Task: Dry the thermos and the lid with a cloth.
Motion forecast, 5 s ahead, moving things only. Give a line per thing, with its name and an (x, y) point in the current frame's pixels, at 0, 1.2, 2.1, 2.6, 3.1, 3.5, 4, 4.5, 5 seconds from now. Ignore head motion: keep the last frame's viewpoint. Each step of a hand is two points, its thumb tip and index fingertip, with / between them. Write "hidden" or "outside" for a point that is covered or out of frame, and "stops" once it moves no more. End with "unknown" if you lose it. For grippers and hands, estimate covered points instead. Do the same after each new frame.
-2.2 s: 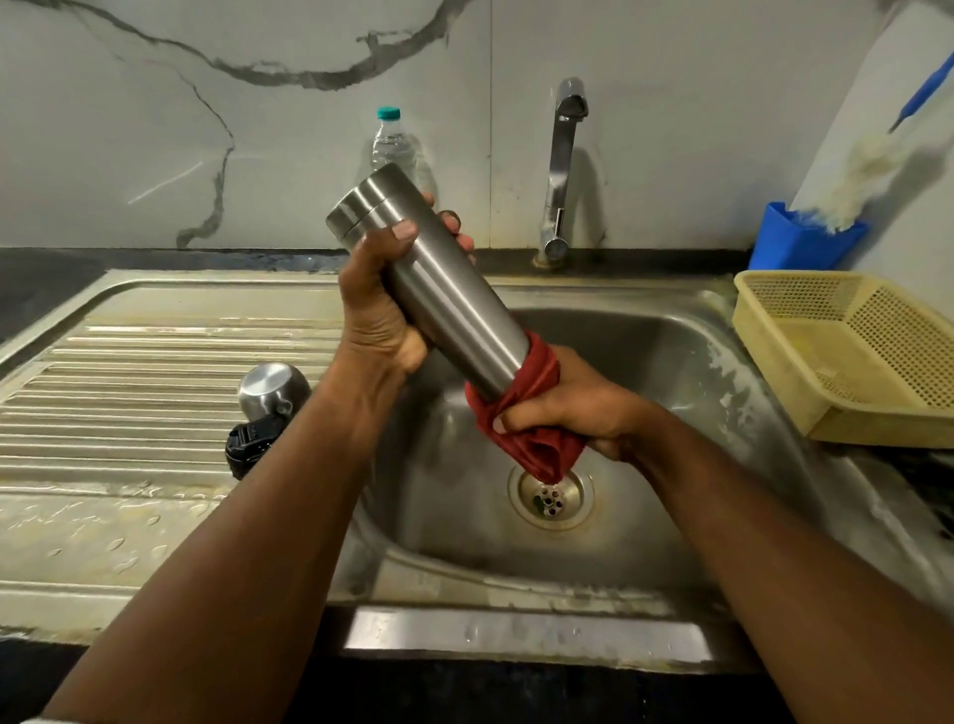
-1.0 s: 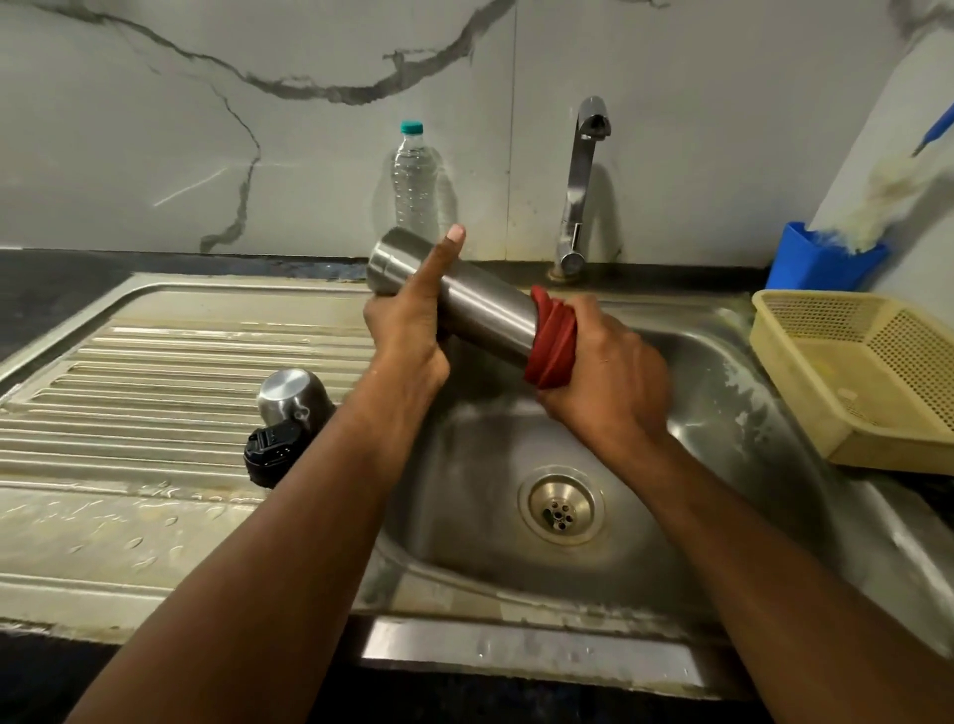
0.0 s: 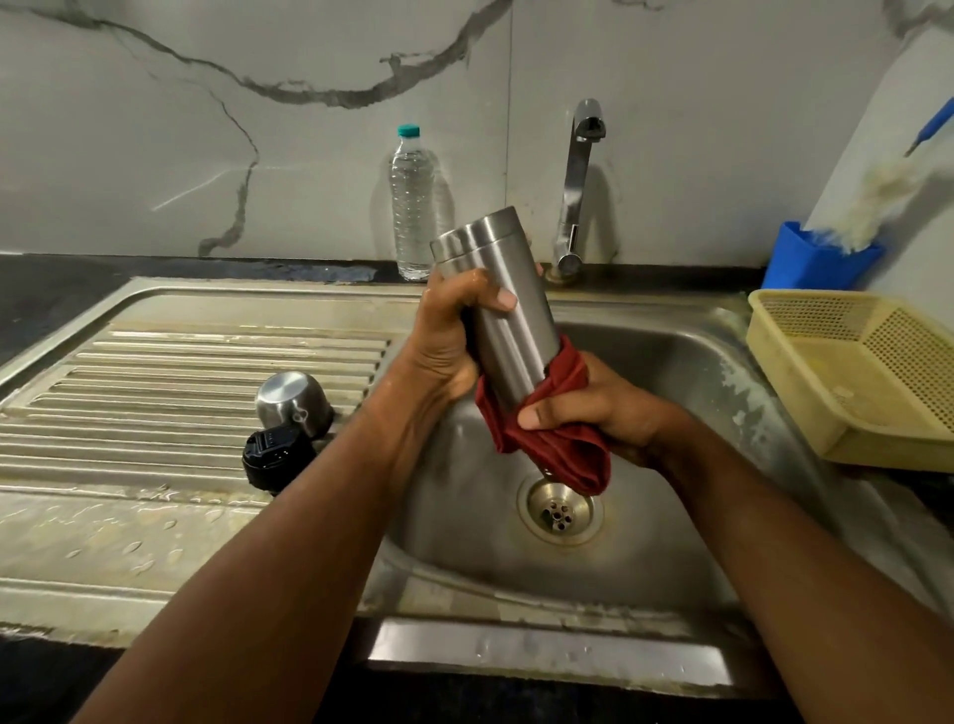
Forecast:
steel thermos flask: (514, 328) (513, 341) (597, 345) (604, 352) (591, 356) (598, 373) (576, 361) (572, 367) (523, 345)
red cloth: (555, 425) (544, 353) (626, 339) (651, 328) (649, 325) (650, 329) (635, 327) (639, 328) (630, 344)
left hand: (510, 299)/(524, 258) (531, 275)/(490, 316) (589, 439)/(602, 416) (603, 437)/(592, 403) (589, 432)/(572, 393) (611, 442)/(576, 375) (570, 409)/(559, 334) (550, 412)/(541, 336) (490, 360)/(505, 300)
right hand: (517, 426)/(494, 372) (512, 404)/(557, 314) (622, 292)/(583, 284) (649, 289)/(627, 281) (645, 287)/(633, 279) (639, 290)/(672, 294) (616, 295)/(651, 292) (627, 311)/(659, 292) (614, 330)/(653, 310)

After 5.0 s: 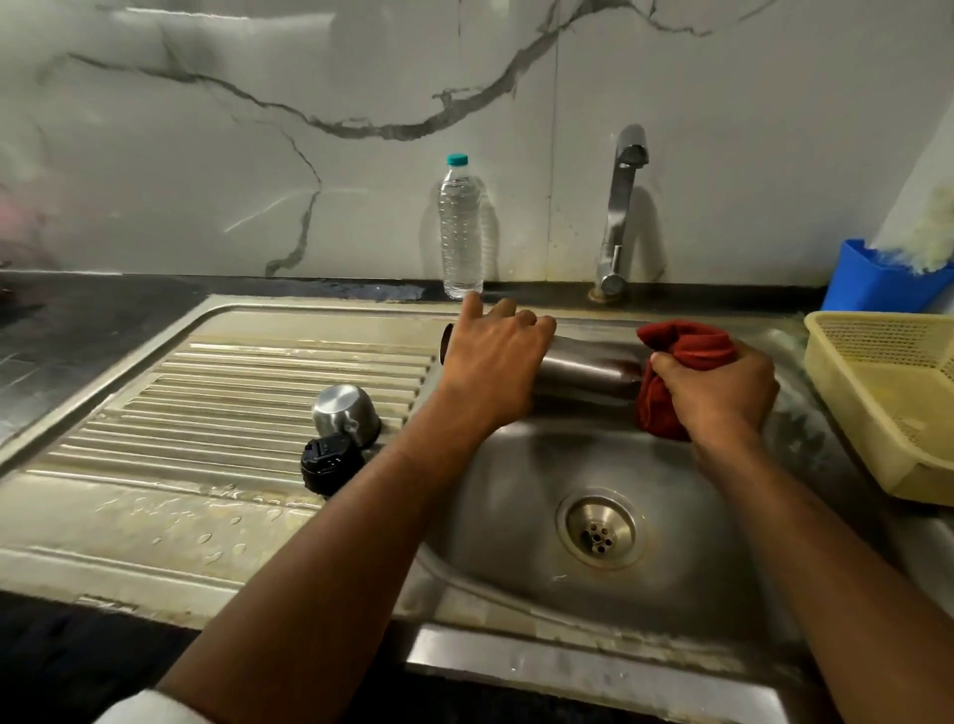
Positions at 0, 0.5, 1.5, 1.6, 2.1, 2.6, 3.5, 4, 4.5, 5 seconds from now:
steel thermos flask: (563, 364) (391, 278) (355, 283) stops
red cloth: (674, 366) (662, 380) (644, 384) (632, 390) (603, 364) (572, 378) (579, 370) (589, 383) (553, 369) (568, 357)
steel cup lid: (346, 413) (346, 413) (349, 412) (348, 408) (455, 349) (529, 372) (532, 347) (546, 369) (523, 376) (530, 370)
left hand: (530, 378)/(546, 320) (362, 264)/(398, 251) (349, 404)/(372, 355) (348, 419)/(346, 371) (455, 340)/(438, 326) (526, 350)/(530, 358) (543, 339)/(539, 322) (565, 403)/(546, 332) (556, 384)/(538, 360) (551, 370)/(528, 331)
right hand: (657, 351)/(698, 331) (632, 365)/(677, 350) (613, 367)/(655, 346) (598, 371)/(638, 347) (575, 359)/(605, 326) (561, 421)/(552, 320) (562, 414)/(566, 308) (564, 407)/(564, 324) (568, 414)/(535, 320) (586, 403)/(549, 314)

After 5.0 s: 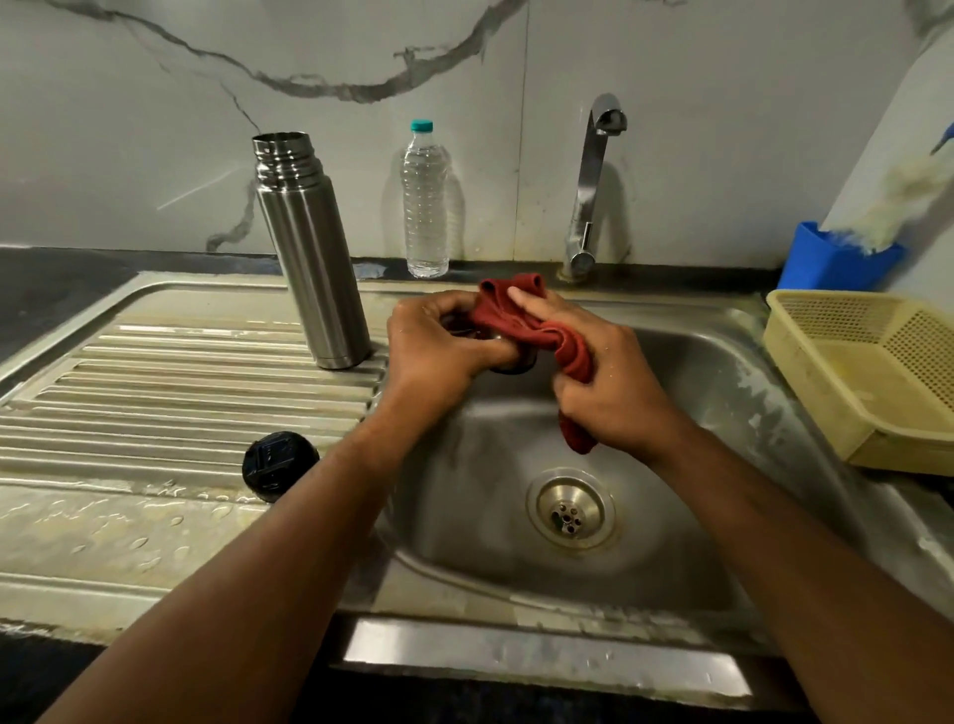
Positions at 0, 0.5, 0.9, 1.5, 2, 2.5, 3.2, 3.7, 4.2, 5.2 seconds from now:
red cloth: (544, 334) (573, 325) (548, 346) (517, 334) (548, 344) (529, 337) (549, 341) (539, 334) (523, 331) (539, 360)
steel cup lid: (504, 349) (524, 312) (501, 323) (480, 340) (489, 306) (480, 324) (500, 297) (495, 317) (484, 334) (482, 310)
left hand: (527, 349)/(502, 308) (525, 305)/(516, 305) (478, 304)/(511, 308) (487, 316)/(508, 305) (504, 273)/(508, 290) (460, 282)/(491, 289) (479, 280)/(499, 278) (479, 268)/(493, 290) (471, 284)/(492, 293) (444, 278)/(485, 293)
right hand: (562, 382)/(525, 289) (556, 369)/(556, 266) (537, 380)/(539, 278) (528, 382)/(517, 272) (531, 374)/(539, 270) (524, 382)/(525, 270) (533, 372)/(535, 271) (528, 377)/(537, 268) (519, 384)/(527, 269) (526, 379)/(507, 296)

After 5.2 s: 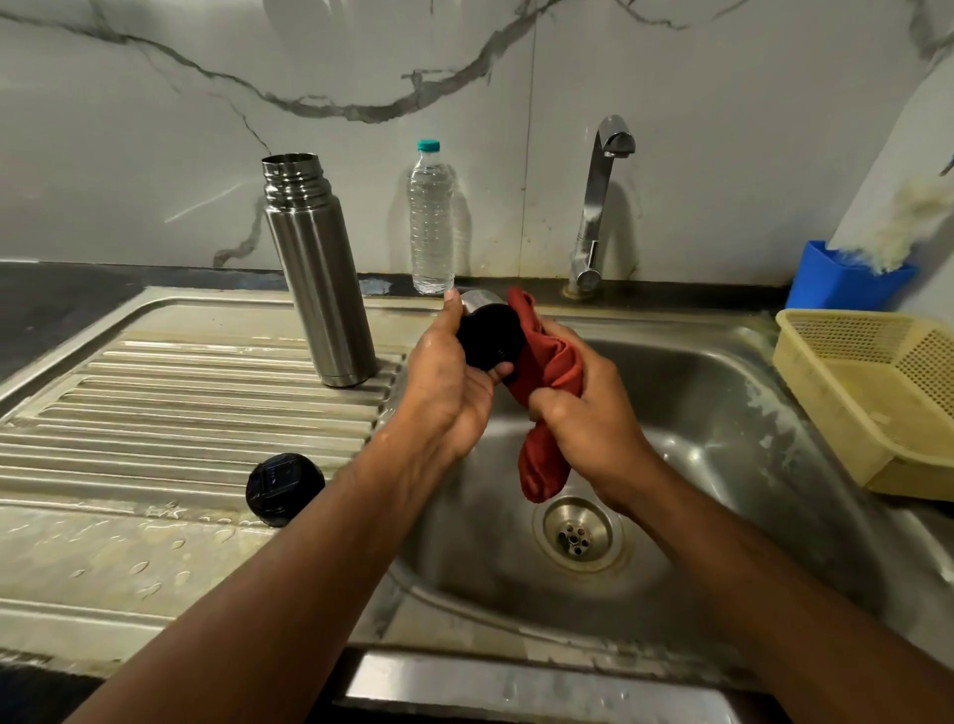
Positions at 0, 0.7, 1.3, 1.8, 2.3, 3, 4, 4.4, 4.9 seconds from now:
red cloth: (547, 381) (561, 372) (579, 395) (575, 396) (562, 400) (581, 387) (587, 376) (547, 410) (553, 411)
steel cup lid: (489, 328) (513, 316) (527, 330) (531, 331) (530, 338) (538, 333) (456, 329) (301, 385) (289, 406)
left hand: (451, 297)/(491, 312) (534, 331)/(524, 308) (527, 366)/(536, 296) (526, 343)/(527, 300) (527, 345)/(526, 321) (532, 346)/(531, 323) (467, 360)/(440, 302) (317, 412)/(293, 366) (317, 407)/(269, 381)
right hand: (534, 399)/(515, 315) (542, 391)/(545, 321) (563, 379)/(531, 345) (557, 383)/(548, 328) (555, 384)/(578, 300) (569, 374)/(583, 309) (593, 370)/(597, 338) (553, 397)/(542, 357) (557, 395)/(560, 353)

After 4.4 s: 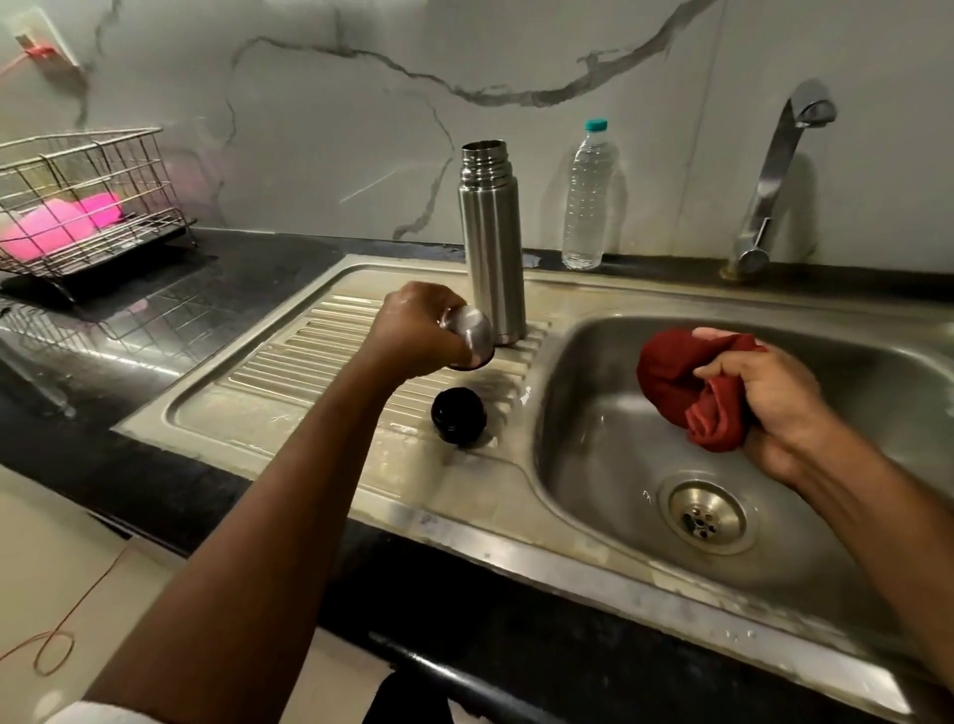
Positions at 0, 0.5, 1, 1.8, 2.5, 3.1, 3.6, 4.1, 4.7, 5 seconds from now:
red cloth: (692, 384) (698, 386) (696, 362) (692, 338) (700, 336) (674, 334) (721, 331) (714, 337) (672, 338) (717, 331)
black thermos stopper: (459, 415) (459, 415) (557, 336) (644, 331) (644, 325) (608, 310) (673, 322) (663, 302) (618, 287) (667, 309)
left hand: (484, 358)/(465, 320) (489, 352)/(450, 329) (584, 378)/(548, 323) (680, 358)/(661, 329) (687, 353)/(669, 331) (669, 331)/(653, 308) (702, 349)/(682, 310) (684, 326)/(662, 299) (644, 316)/(623, 278) (683, 343)/(672, 291)
right hand: (701, 372)/(693, 333) (705, 371)/(712, 331) (705, 346)/(707, 327) (704, 362)/(687, 289) (713, 356)/(689, 289) (695, 362)/(670, 292) (725, 351)/(710, 280) (715, 362)/(707, 279) (689, 367)/(680, 290) (722, 353)/(718, 277)

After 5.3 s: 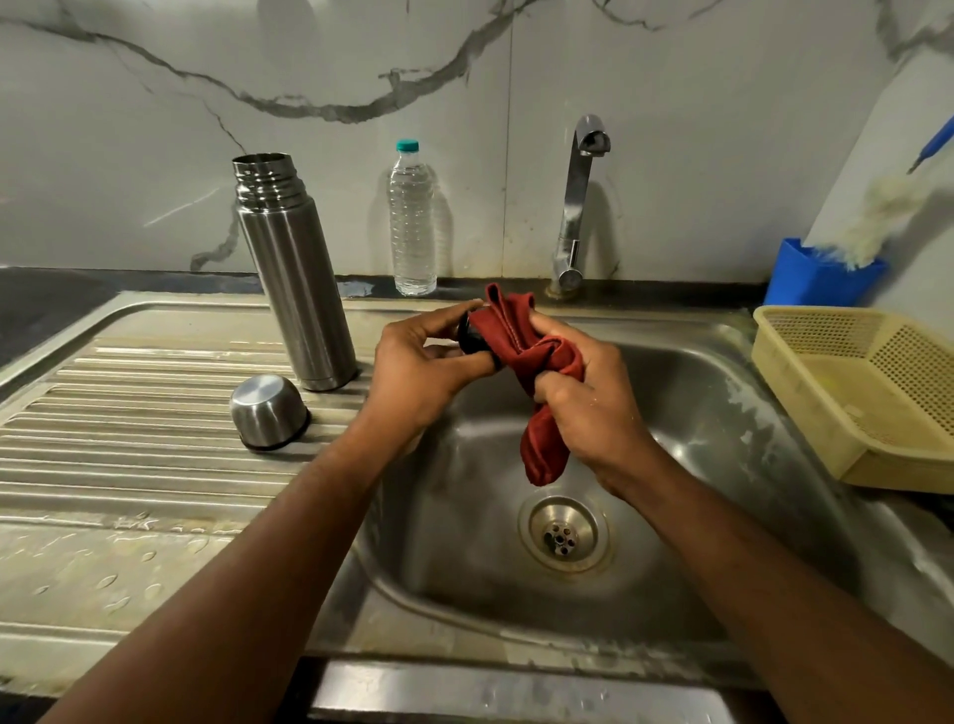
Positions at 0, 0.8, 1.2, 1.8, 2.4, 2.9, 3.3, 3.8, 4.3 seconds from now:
red cloth: (534, 361) (524, 365) (531, 363) (532, 364) (532, 365) (548, 368) (537, 367) (549, 369) (559, 364)
black thermos stopper: (474, 334) (461, 325) (477, 324) (481, 319) (480, 331) (497, 344) (467, 341) (470, 346) (409, 354)
left hand: (500, 360)/(478, 304) (492, 350)/(467, 301) (488, 350)/(471, 305) (492, 339)/(478, 300) (509, 358)/(482, 299) (523, 372)/(493, 312) (501, 360)/(466, 316) (502, 367)/(462, 320) (434, 390)/(404, 343)
right hand: (544, 382)/(528, 306) (533, 390)/(518, 313) (539, 383)/(531, 302) (536, 389)/(517, 315) (536, 390)/(528, 315) (545, 389)/(528, 322) (544, 383)/(523, 318) (559, 378)/(541, 339) (572, 375)/(573, 346)

